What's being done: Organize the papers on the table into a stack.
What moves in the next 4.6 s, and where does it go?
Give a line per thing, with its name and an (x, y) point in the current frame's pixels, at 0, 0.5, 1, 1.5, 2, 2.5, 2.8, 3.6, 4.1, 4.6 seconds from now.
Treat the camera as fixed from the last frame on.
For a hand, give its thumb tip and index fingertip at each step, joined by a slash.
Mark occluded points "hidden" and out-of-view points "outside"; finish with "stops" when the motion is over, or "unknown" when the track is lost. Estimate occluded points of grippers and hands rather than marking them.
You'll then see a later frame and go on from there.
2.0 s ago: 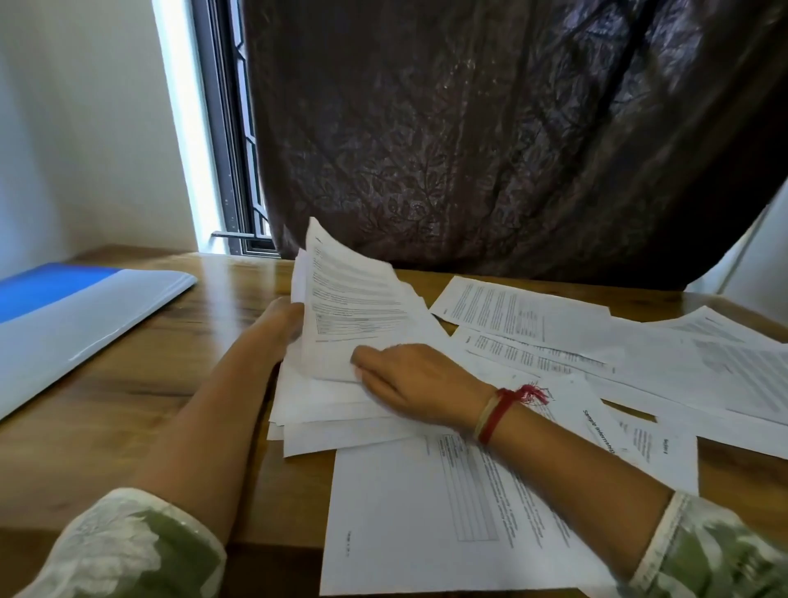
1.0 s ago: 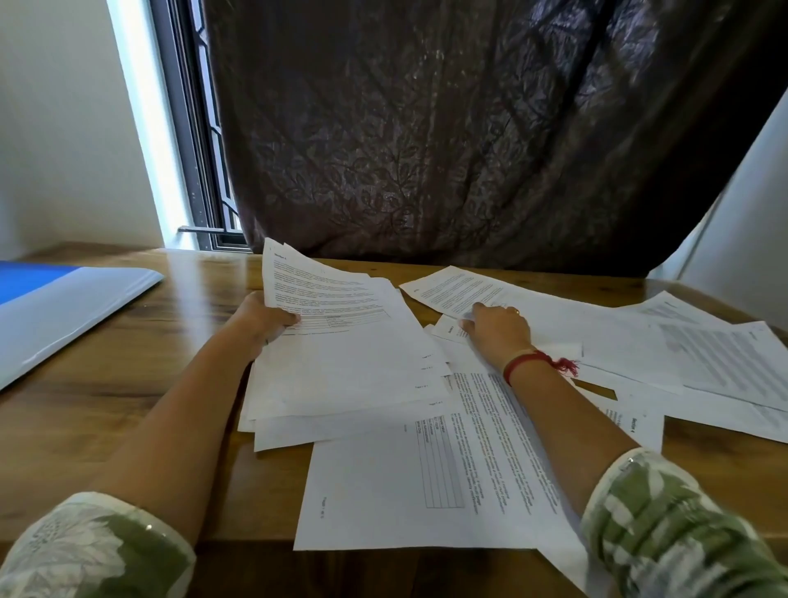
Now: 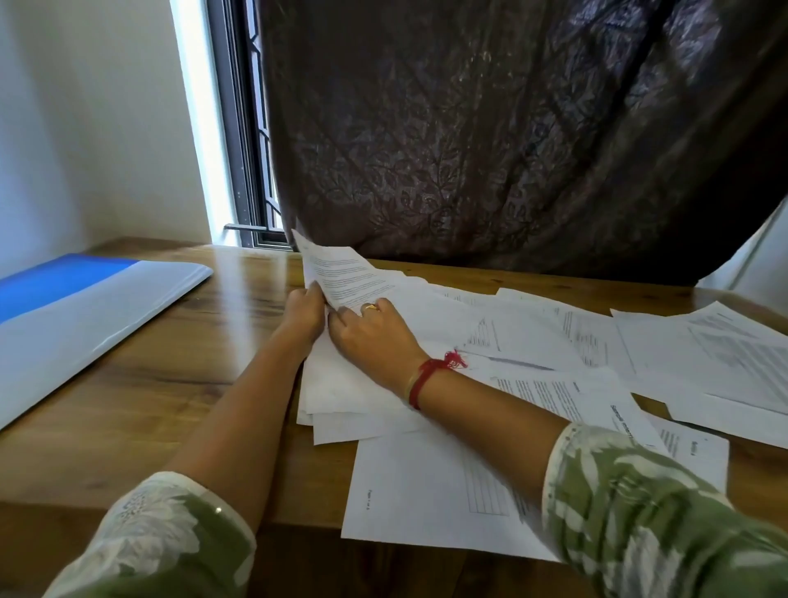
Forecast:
stack of printed papers: (357, 382) (380, 360) (384, 381) (388, 364) (355, 352) (367, 365) (365, 338) (361, 334) (351, 331) (352, 326)
printed paper sheet: (412, 308) (403, 283) (409, 307) (407, 291) (412, 309) (390, 328) (389, 312) hidden hidden hidden
printed paper sheet: (566, 330) (566, 330) (566, 330) (566, 330) (566, 330) (566, 330) (566, 330) (478, 308) (490, 287) (491, 277)
left hand: (318, 283)/(329, 296) (293, 251)/(330, 269) (287, 249)/(345, 277) (288, 246)/(339, 274) (299, 255)/(340, 278) (339, 321)/(315, 276) (336, 310)/(331, 289) (314, 314)/(314, 289) (306, 310)/(314, 284) (307, 305)/(318, 281)
right hand: (347, 330)/(339, 310) (432, 287)/(427, 285) (474, 297)/(464, 300) (472, 279)/(480, 280) (381, 307)/(391, 307) (386, 330)/(397, 309) (367, 344)/(371, 311) (493, 339)/(492, 308) (499, 284)/(528, 264) (544, 289)/(550, 285)

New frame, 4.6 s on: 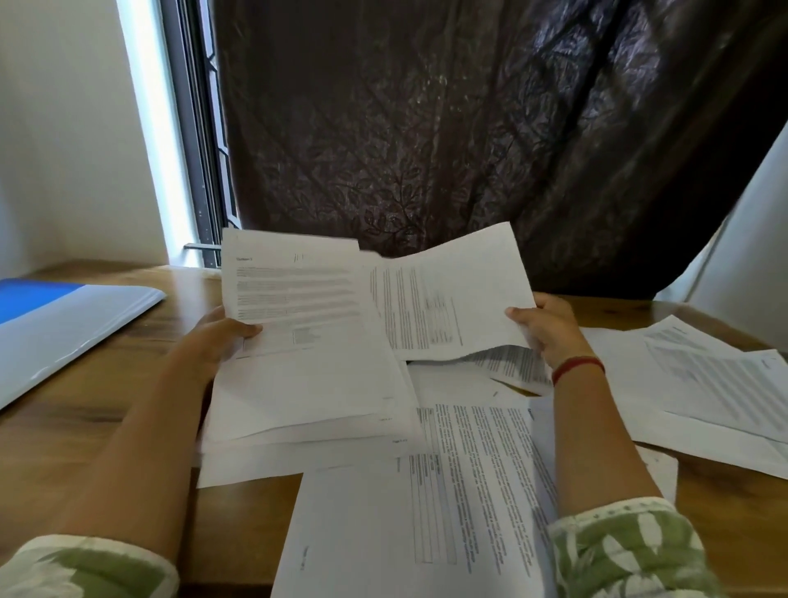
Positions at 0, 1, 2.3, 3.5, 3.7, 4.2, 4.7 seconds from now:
stack of printed papers: (308, 351) (300, 375) (325, 346) (326, 351) (301, 345) (318, 373) (315, 374)
printed paper sheet: (449, 298) (344, 303) (321, 323) hidden hidden hidden hidden
printed sheet with table: (419, 506) (419, 506) (419, 506) (415, 469) (456, 379) (463, 282) (336, 394)
left hand: (260, 331)/(271, 306) (262, 330)/(267, 308) (291, 331)/(284, 308) (279, 352)/(280, 313) (264, 351)/(265, 318) (273, 352)/(279, 333) (287, 337)/(292, 330)
right hand: (503, 309)/(508, 305) (352, 355)/(366, 333) (391, 352)/(404, 331) (439, 504)/(438, 503) (511, 375)/(520, 388) (506, 225)/(497, 228) (409, 397)/(399, 399)

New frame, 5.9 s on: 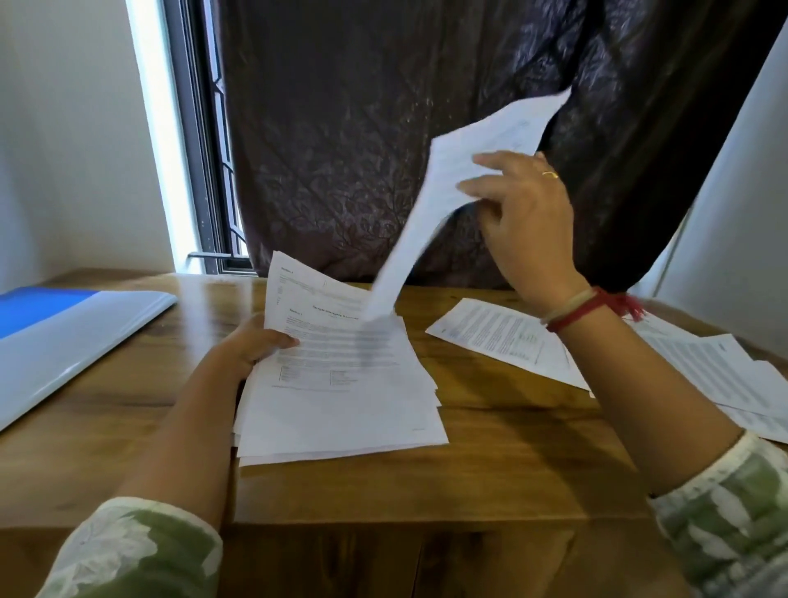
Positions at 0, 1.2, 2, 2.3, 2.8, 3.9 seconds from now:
stack of printed papers: (339, 370) (347, 375) (345, 388) (370, 394) (420, 366) (413, 381)
printed paper sheet: (511, 337) (488, 333) (354, 362) (377, 362) hidden hidden
printed paper sheet: (702, 370) (702, 370) (702, 370) (702, 370) (698, 369) (538, 345)
printed paper sheet: (757, 422) (757, 422) (757, 422) (757, 422) (757, 422) (614, 382)
printed paper sheet: (659, 325) (659, 325) (659, 325) (659, 325) (659, 325) (599, 322)
left hand: (297, 350)/(305, 327) (296, 347)/(299, 327) (301, 336)/(312, 324) (337, 335)/(334, 320) (385, 333)/(380, 320) (385, 342)/(386, 324)
right hand: (480, 192)/(470, 182) (460, 340)/(478, 333) (334, 289)/(337, 307) (361, 358)/(363, 361) (586, 364)/(620, 366) (635, 345)/(660, 348)

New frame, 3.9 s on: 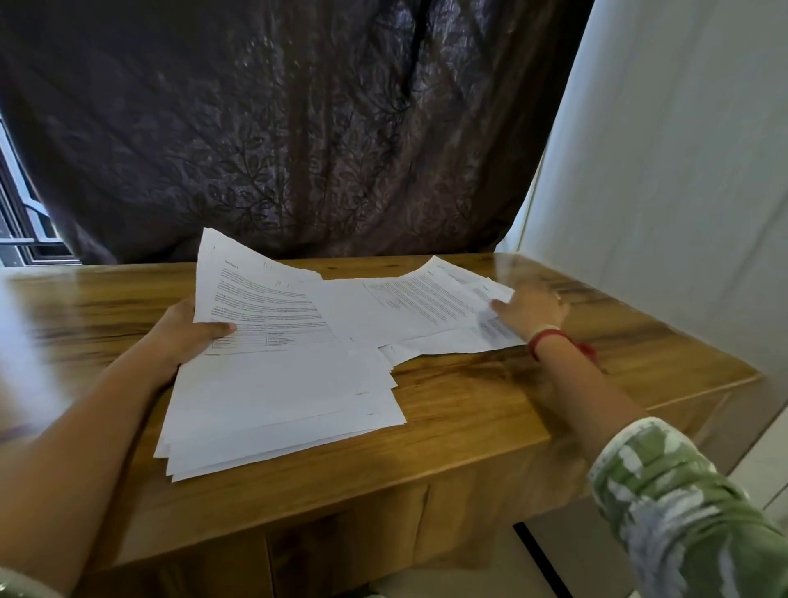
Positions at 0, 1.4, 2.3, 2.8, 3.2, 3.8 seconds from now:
stack of printed papers: (277, 364) (286, 371) (288, 382) (277, 361) (255, 365) (256, 370)
printed paper sheet: (394, 308) (372, 315) (279, 342) hidden hidden hidden
printed paper sheet: (462, 335) (461, 326) (461, 326) (440, 338) (419, 340) (251, 275)
printed paper sheet: (453, 279) (407, 294) stops
left hand: (237, 326)/(238, 305) (244, 331)/(246, 307) (254, 334)/(256, 305) (223, 323)/(231, 306) (206, 334)/(218, 315) (202, 335)/(212, 322)
right hand: (490, 297)/(512, 296) (375, 328)/(393, 321) (293, 335)/(308, 328) (378, 372)/(398, 330) (390, 373)/(394, 334) (358, 314)/(335, 298)

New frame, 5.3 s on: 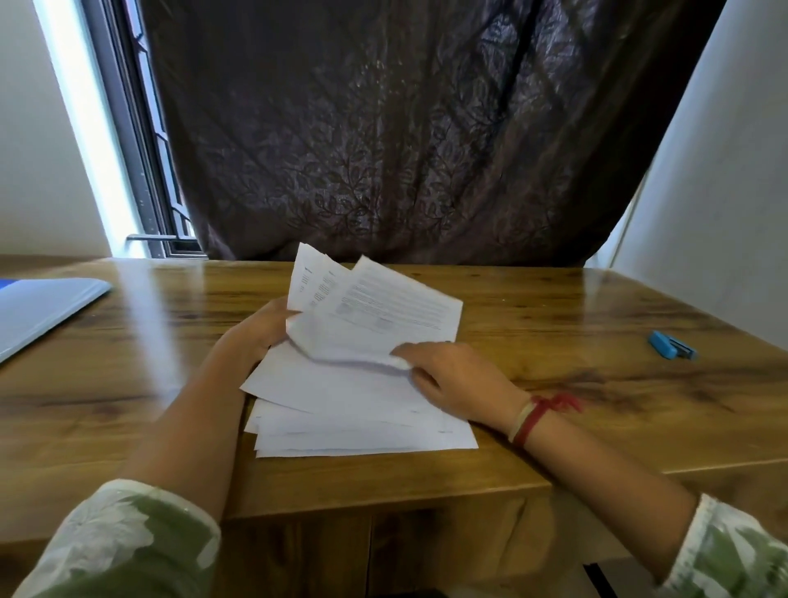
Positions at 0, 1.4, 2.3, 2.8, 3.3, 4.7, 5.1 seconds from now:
stack of printed papers: (357, 388) (350, 276) (372, 183) (368, 220) (355, 255) (354, 224) (352, 226)
left hand: (319, 309)/(321, 311) (296, 271)/(288, 248) (298, 216)/(264, 167) (296, 241)/(281, 205) (291, 218)/(262, 198) (296, 255)/(286, 239) (299, 271)/(289, 259)
right hand: (406, 362)/(388, 346) (422, 270)/(419, 253) (430, 233)/(431, 216) (418, 252)/(435, 222) (418, 238)/(416, 226) (410, 248)/(414, 235) (406, 252)/(412, 236)

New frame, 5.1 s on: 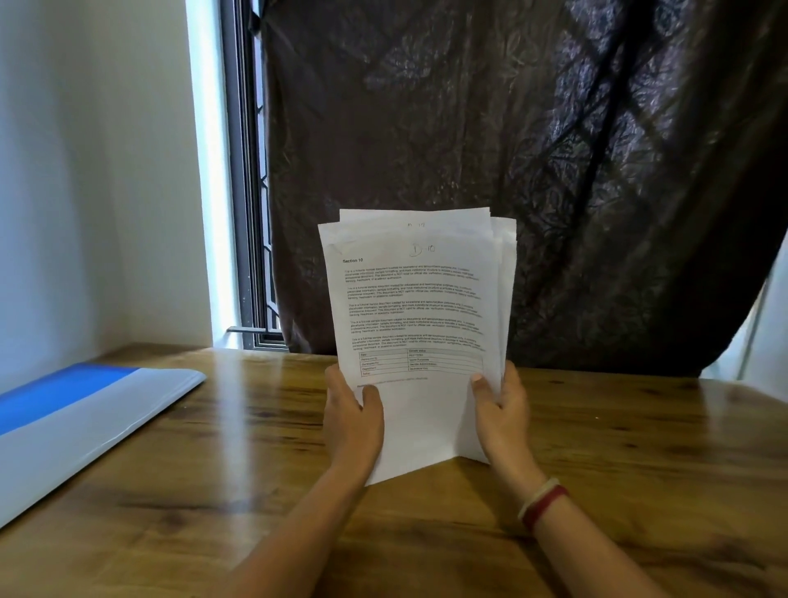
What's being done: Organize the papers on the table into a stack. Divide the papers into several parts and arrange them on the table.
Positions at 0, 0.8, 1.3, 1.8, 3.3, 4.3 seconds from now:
stack of printed papers: (419, 339) (425, 333) (424, 327) (414, 445) (436, 494) (414, 484)
left hand: (365, 382)/(356, 369) (362, 385)/(357, 370) (363, 385)/(364, 366) (352, 448)/(359, 442) (383, 576)/(417, 502) (371, 363)/(384, 387)
right hand: (475, 368)/(482, 351) (470, 390)/(478, 362) (479, 388)/(479, 359) (474, 451)/(478, 451) (388, 368)/(402, 381) (482, 381)/(492, 382)

